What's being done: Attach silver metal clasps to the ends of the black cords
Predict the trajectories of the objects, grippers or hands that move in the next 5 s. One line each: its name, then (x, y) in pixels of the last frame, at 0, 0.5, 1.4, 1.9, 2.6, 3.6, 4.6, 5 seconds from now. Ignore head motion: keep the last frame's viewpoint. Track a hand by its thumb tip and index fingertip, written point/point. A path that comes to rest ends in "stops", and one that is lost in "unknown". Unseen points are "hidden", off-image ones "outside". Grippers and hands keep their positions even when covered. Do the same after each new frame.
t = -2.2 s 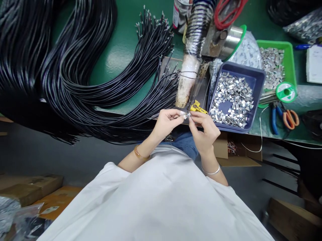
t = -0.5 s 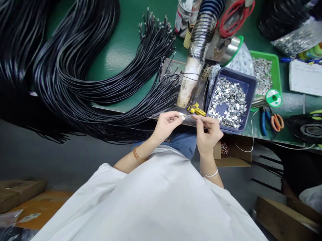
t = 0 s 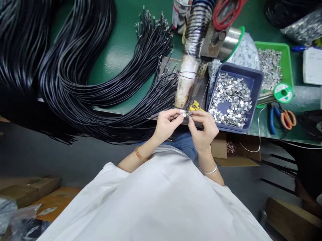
black cord: (174, 116) (174, 121) (173, 117) (173, 118) (162, 126) (171, 123) (175, 128) (171, 124)
silver metal clasp: hidden hidden hidden hidden (236, 114) (197, 119) (189, 124) (187, 120)
left hand: (189, 115)/(187, 116) (190, 119)/(186, 122) (189, 114)/(184, 117) (189, 116)/(183, 119) (172, 122)/(173, 120) (186, 122)/(184, 121) (189, 126)/(189, 127) (189, 121)/(183, 126)
right hand: (191, 118)/(190, 120) (194, 121)/(194, 121) (192, 120)/(193, 123) (192, 122)/(192, 124) (235, 113)/(237, 115) (201, 120)/(203, 124) (190, 122)/(189, 126) (190, 121)/(188, 122)

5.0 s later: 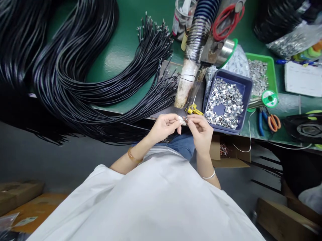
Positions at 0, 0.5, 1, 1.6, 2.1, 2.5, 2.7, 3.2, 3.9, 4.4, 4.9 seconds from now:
black cord: (171, 123) (173, 125) (171, 121) (170, 118) (172, 116) stops
left hand: (188, 121)/(182, 126) (186, 124)/(186, 126) (186, 121)/(182, 123) (185, 117)/(182, 121) (189, 115)/(185, 118) stops
right hand: (189, 121)/(187, 122) (188, 123)/(187, 123) (195, 120)/(192, 119) (187, 123)/(187, 123) (188, 120)/(187, 120) stops

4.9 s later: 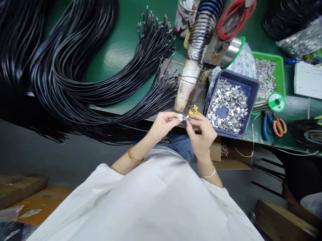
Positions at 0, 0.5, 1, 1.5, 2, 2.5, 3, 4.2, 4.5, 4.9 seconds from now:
black cord: (171, 120) (170, 119) (171, 119) (172, 120) (172, 121) (171, 120) (170, 119) (172, 132) (171, 124) (173, 120)
silver metal clasp: (186, 118) (185, 118) (185, 118) (186, 119) (186, 119) (185, 119) (184, 118) (186, 126) (187, 121) (187, 118)
left hand: (189, 120)/(186, 121) (189, 120)/(185, 122) (189, 121)/(185, 120) (187, 121)/(185, 121) (188, 122)/(187, 120) (187, 122)/(185, 122) (185, 121)/(185, 121) (181, 130)/(187, 129) (184, 125)/(184, 123) (185, 121)/(184, 120)
right hand: (188, 122)/(187, 124) (188, 122)/(187, 125) (188, 122)/(188, 122) (189, 122)/(189, 124) (190, 123)/(189, 125) (188, 124)/(187, 124) (187, 122)/(185, 123) (196, 126)/(195, 127) (202, 127)/(204, 122) (189, 122)/(188, 123)

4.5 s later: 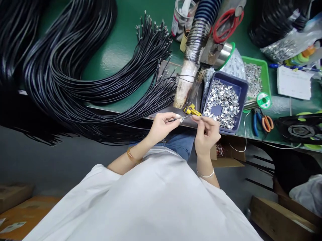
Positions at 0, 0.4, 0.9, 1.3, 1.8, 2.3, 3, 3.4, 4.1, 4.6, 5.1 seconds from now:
black cord: (171, 120) (173, 117) (173, 118) (171, 140) hidden hidden hidden hidden hidden hidden hidden
black cord: hidden hidden hidden hidden hidden hidden (149, 102) (149, 92) (137, 100) (174, 93) (177, 122)
silver metal clasp: (186, 117) (186, 115) (185, 116) (178, 140) hidden hidden hidden hidden hidden hidden hidden
silver metal clasp: hidden hidden hidden hidden hidden hidden hidden (219, 110) (217, 110) (219, 110) (190, 118)
left hand: (183, 122)/(183, 120) (184, 118)/(183, 117) (184, 119)/(184, 118) (176, 141)/(178, 142) unknown
right hand: (200, 122)/(202, 118) (187, 118)/(187, 119) (187, 120)/(187, 122) (242, 132)/(244, 130) (218, 106)/(220, 106) (214, 107)/(216, 109) (216, 110)/(217, 112) (218, 112)/(219, 115) (217, 110)/(217, 112) (219, 109)/(219, 112) (193, 120)/(192, 122)

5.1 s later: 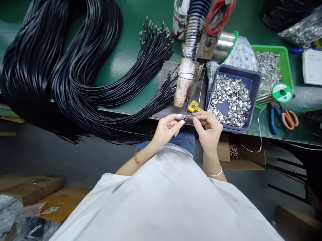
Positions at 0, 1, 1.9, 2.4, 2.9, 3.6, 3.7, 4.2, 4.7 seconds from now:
silver metal clasp: (191, 116) (186, 120) (185, 118) (185, 120) (187, 122) (185, 121) (184, 119) (186, 115) (186, 113)
left hand: (188, 121)/(185, 122) (184, 122)/(186, 123) (185, 121)/(183, 124) (183, 123)/(184, 127) (189, 123)/(184, 127) (188, 121)/(183, 123) (188, 120)/(182, 123) (188, 116)/(183, 118) (188, 115)/(185, 116)
right hand: (194, 118)/(193, 120) (188, 121)/(186, 121) (186, 120)/(185, 121) (188, 123)/(185, 124) (188, 121)/(189, 123) (195, 121)/(191, 120) (193, 124)/(189, 123) (189, 120)/(188, 122) (189, 118)/(188, 120)

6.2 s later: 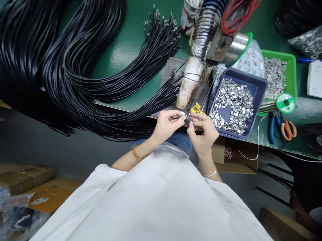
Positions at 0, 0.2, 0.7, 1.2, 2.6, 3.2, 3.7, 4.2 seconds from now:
black cord: (174, 118) (174, 119) (173, 124) (172, 125) (176, 121) (171, 127) (176, 129) (173, 124)
silver metal clasp: (188, 116) (187, 118) (189, 123) (187, 122) (190, 119) (184, 123) (190, 123) (187, 119)
left hand: (186, 118)/(188, 118) (186, 121)/(187, 120) (188, 127)/(185, 127) (189, 126)/(186, 126) (186, 122)/(184, 122) (185, 127)/(186, 128) (184, 129)/(189, 127) (183, 124)/(184, 124)
right hand: (191, 122)/(190, 125) (191, 124)/(190, 124) (193, 123)/(194, 125) (197, 122)/(197, 124) (193, 120)/(193, 121) (184, 127)/(183, 127) (196, 120)/(194, 122) (195, 125)/(197, 116)

